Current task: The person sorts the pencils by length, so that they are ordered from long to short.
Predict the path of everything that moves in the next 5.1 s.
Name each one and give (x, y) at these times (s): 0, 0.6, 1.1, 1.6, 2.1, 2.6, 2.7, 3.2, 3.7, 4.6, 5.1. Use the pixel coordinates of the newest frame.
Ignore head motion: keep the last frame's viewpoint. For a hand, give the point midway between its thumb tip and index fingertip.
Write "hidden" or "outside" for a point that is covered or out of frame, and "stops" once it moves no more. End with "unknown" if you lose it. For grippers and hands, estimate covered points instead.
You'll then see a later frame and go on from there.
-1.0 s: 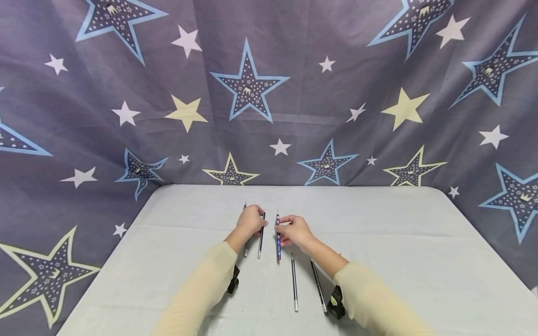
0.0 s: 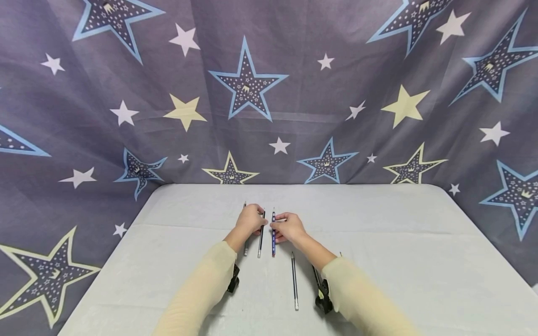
left hand: (259, 217) (259, 217) (259, 217) (259, 217) (259, 217) (259, 217) (259, 217) (260, 217) (259, 217) (264, 211) (277, 220)
right hand: (267, 222) (265, 224) (265, 224) (264, 225) (264, 224) (265, 225) (265, 225) (265, 224) (265, 224) (280, 217) (292, 222)

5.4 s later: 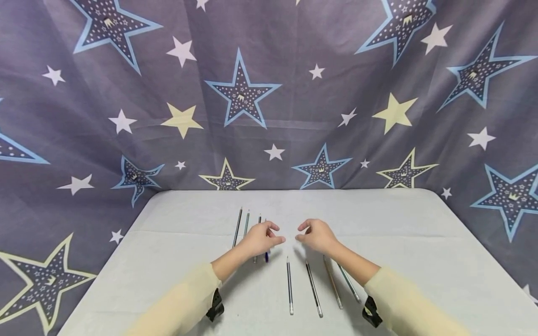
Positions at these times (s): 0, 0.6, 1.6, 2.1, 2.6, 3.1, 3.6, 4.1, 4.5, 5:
dark striped pencil: (289, 286) (289, 286) (290, 286) (288, 286) (286, 286) (284, 285) (283, 279) (281, 274) stops
black and silver striped pencil: (314, 288) (314, 288) (314, 289) (314, 288) (316, 287) (315, 284) (311, 279) (317, 272) stops
left hand: (277, 234) (285, 260) (287, 278) (287, 277) (285, 277) (281, 276) (279, 270) (277, 264) stops
right hand: (293, 233) (298, 250) (302, 270) (301, 271) (299, 273) (300, 269) (298, 263) (305, 255) (311, 251) (310, 252)

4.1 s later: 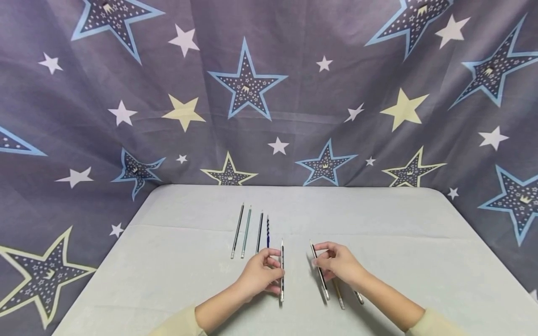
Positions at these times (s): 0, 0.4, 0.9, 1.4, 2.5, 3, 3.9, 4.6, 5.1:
dark striped pencil: (282, 272) (281, 271) (283, 271) (284, 271) (284, 265) (281, 250) (277, 235) stops
left hand: (278, 262) (278, 261) (279, 259) (280, 259) (279, 254) (278, 239) (273, 227) (274, 227) (276, 231)

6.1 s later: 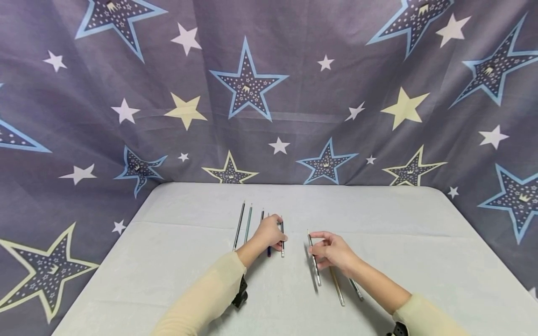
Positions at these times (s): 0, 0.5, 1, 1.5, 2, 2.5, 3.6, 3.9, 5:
black and silver striped pencil: (314, 259) (310, 251) (306, 245) (300, 241) (294, 236) stops
right hand: (303, 241) (300, 234) (297, 230) (291, 227) (287, 222) (286, 221) (284, 225) (284, 225) (292, 221)

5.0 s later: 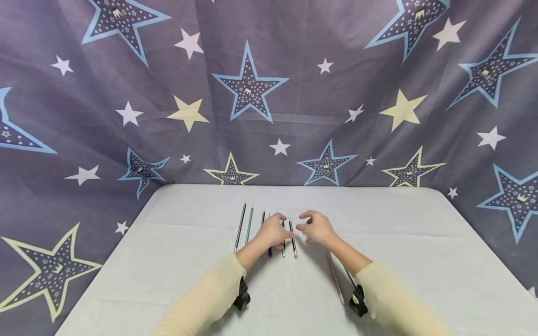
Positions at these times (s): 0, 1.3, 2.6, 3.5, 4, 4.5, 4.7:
yellow pencil: (335, 279) (335, 279) (333, 277) (325, 275) (320, 266) (318, 262) (320, 261)
green pencil: (351, 277) (351, 277) (354, 275) (355, 273) (356, 266) (351, 262) (349, 259)
left hand: (284, 226) (320, 259) (326, 263) (326, 263) (319, 251) (315, 247) (316, 246)
right hand: (293, 222) (328, 246) (336, 263) (339, 259) (341, 251) (336, 247) (335, 246)

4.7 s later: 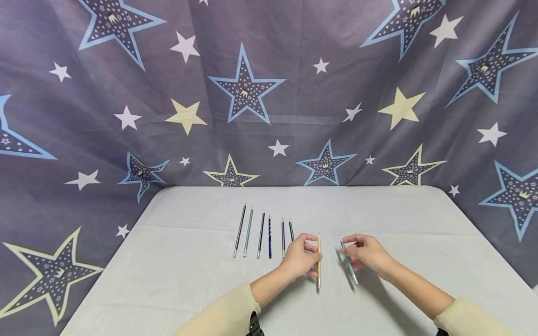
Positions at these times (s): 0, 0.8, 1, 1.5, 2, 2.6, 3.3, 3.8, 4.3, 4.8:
yellow pencil: (319, 261) (323, 259) (322, 257) (317, 246) (309, 235) (305, 236) (310, 237) stops
green pencil: (348, 259) (348, 260) (348, 260) (347, 257) (344, 259) (344, 261) (344, 260) (344, 259) (341, 253) (338, 250)
left hand: (315, 247) (317, 245) (316, 243) (310, 234) (303, 223) (299, 224) (303, 226) stops
right hand: (335, 246) (335, 246) (335, 246) (335, 241) (332, 245) (332, 246) (333, 246) (332, 244) (330, 239) (327, 237)

